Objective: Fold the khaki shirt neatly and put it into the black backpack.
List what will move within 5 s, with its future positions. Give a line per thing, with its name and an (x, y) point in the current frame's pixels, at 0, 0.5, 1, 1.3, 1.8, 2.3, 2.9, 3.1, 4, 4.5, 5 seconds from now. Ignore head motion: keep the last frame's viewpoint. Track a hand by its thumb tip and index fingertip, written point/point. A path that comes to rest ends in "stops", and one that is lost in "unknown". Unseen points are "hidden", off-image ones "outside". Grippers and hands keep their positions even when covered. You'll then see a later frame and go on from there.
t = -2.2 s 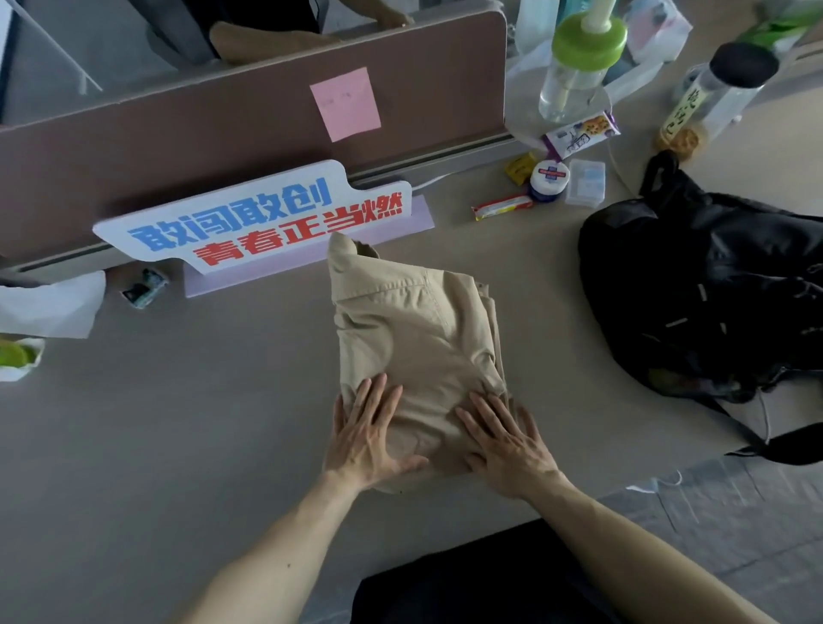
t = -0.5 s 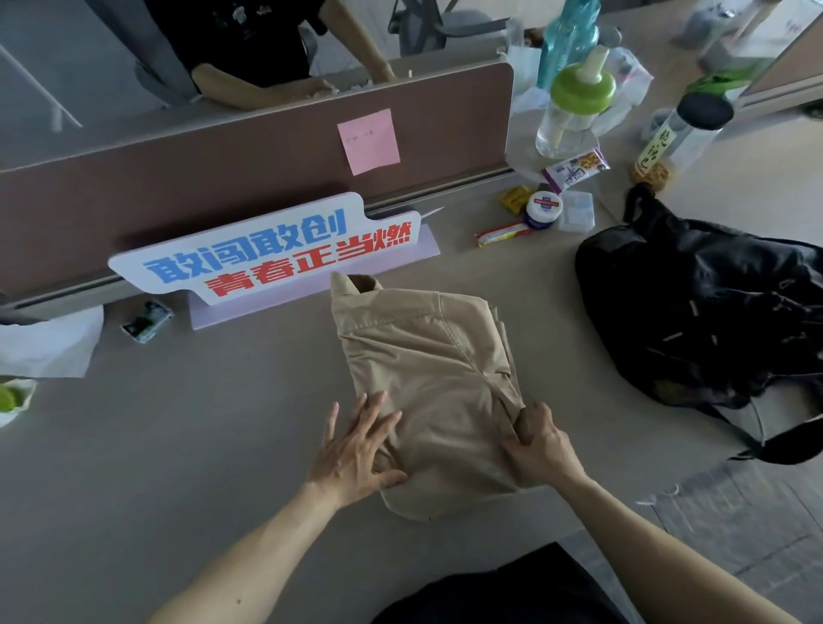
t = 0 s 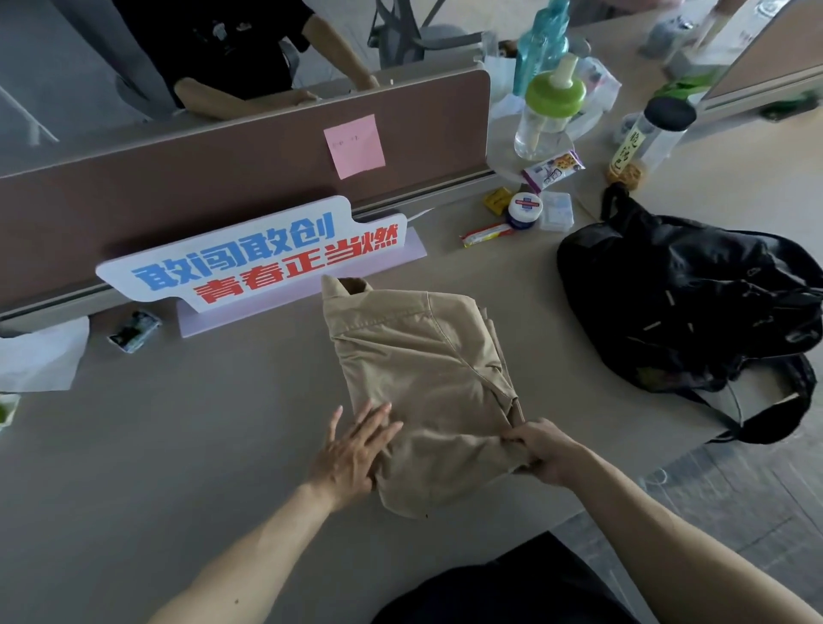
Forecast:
khaki shirt: (424, 396) (418, 371) (410, 363) (407, 361) (398, 364) (398, 368) (411, 372) (418, 380) outside outside outside
left hand: (358, 492)/(389, 430) (370, 407)/(372, 393) (337, 356)/(343, 387) (333, 357)/(319, 354) (370, 339)/(352, 327) (372, 345)/(350, 358) (365, 346)/(349, 352) (378, 341)/(363, 343) outside outside outside
right hand: (500, 444)/(500, 441) (526, 381)/(519, 390) (466, 357)/(466, 362) (465, 346)/(479, 354) (408, 367)/(409, 339) (415, 363)/(415, 341) (443, 354)/(491, 342) (457, 370)/(488, 377) outside outside outside

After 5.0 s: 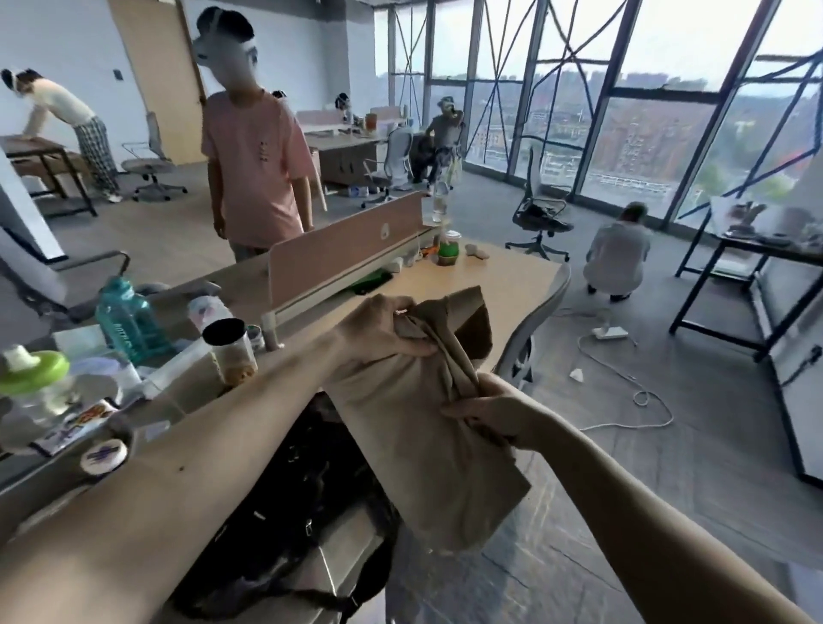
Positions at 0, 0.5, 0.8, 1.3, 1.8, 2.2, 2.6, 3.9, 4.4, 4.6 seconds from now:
khaki shirt: (431, 425) (465, 340) (460, 320) (473, 283) (435, 281) (391, 289) (352, 302) (311, 305) (331, 270) (314, 305)
black backpack: (296, 515) (296, 515) (296, 515) (292, 474) (276, 459) (265, 456) (283, 452) (286, 424) (301, 397) (307, 375)
left hand: (437, 347)/(422, 324) (373, 346)/(356, 350) (379, 405)/(349, 395) (350, 402)/(340, 406) (257, 364)/(234, 384) (242, 350)/(235, 370) (234, 339)/(220, 358) (175, 344)/(176, 344) (219, 315)/(208, 314) (245, 306)/(243, 313)
right hand: (441, 412)/(439, 391) (461, 370)/(457, 359) (441, 375)/(436, 367) (439, 365)/(433, 360) (392, 367)/(389, 364) (350, 383)/(359, 377) (306, 408)/(301, 414) (282, 414)/(273, 415) (301, 383)/(300, 381) (272, 407)/(266, 408)

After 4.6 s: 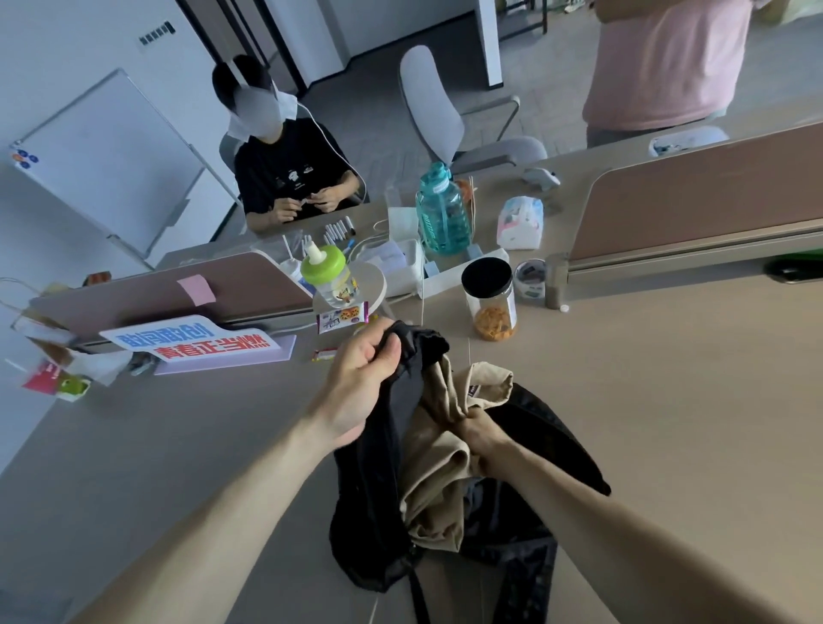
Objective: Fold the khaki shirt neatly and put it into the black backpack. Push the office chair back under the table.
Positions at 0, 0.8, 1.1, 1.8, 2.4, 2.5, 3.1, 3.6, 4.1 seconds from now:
khaki shirt: (440, 448) (430, 392) (434, 383) (420, 390) (479, 398) (479, 398) hidden hidden hidden
black backpack: (444, 476) (470, 431) (461, 423) (455, 422) (463, 427) (452, 420) (437, 418) (462, 368) (462, 368)
left hand: (402, 340)/(414, 335) (364, 371)/(378, 356) (344, 373)/(362, 357) (330, 348)/(344, 337) (416, 351)/(424, 337) (452, 358)/(461, 357) (525, 468)/(528, 458) outside unknown
right hand: (447, 427)/(436, 427) (378, 454)/(445, 398) (390, 419)/(413, 375) (453, 403)/(452, 363) (569, 436)/(598, 411) (576, 452)/(576, 450) (577, 438)/(568, 436) (261, 619)/outside outside

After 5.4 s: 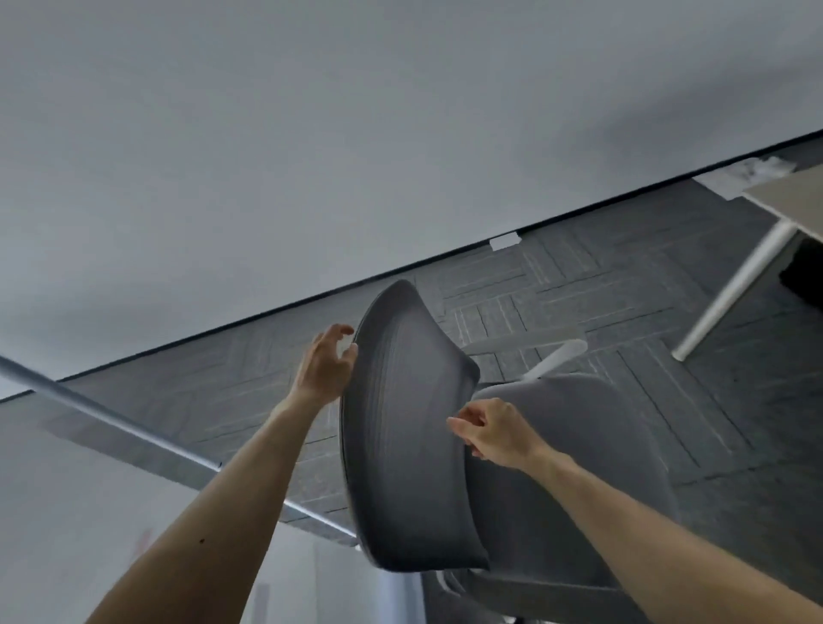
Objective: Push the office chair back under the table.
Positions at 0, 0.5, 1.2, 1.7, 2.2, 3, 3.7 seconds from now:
gray mesh office chair: (495, 463) (504, 462) (554, 474) (665, 461) (767, 457) outside outside
left hand: (353, 344)/(354, 333) (374, 333)/(379, 351) (457, 402)/(440, 422) (639, 395)/(614, 404) (809, 346)/(781, 358) outside outside
right hand: (447, 422)/(457, 432) (342, 473)/(367, 422) (525, 576)/(550, 582) outside outside outside outside

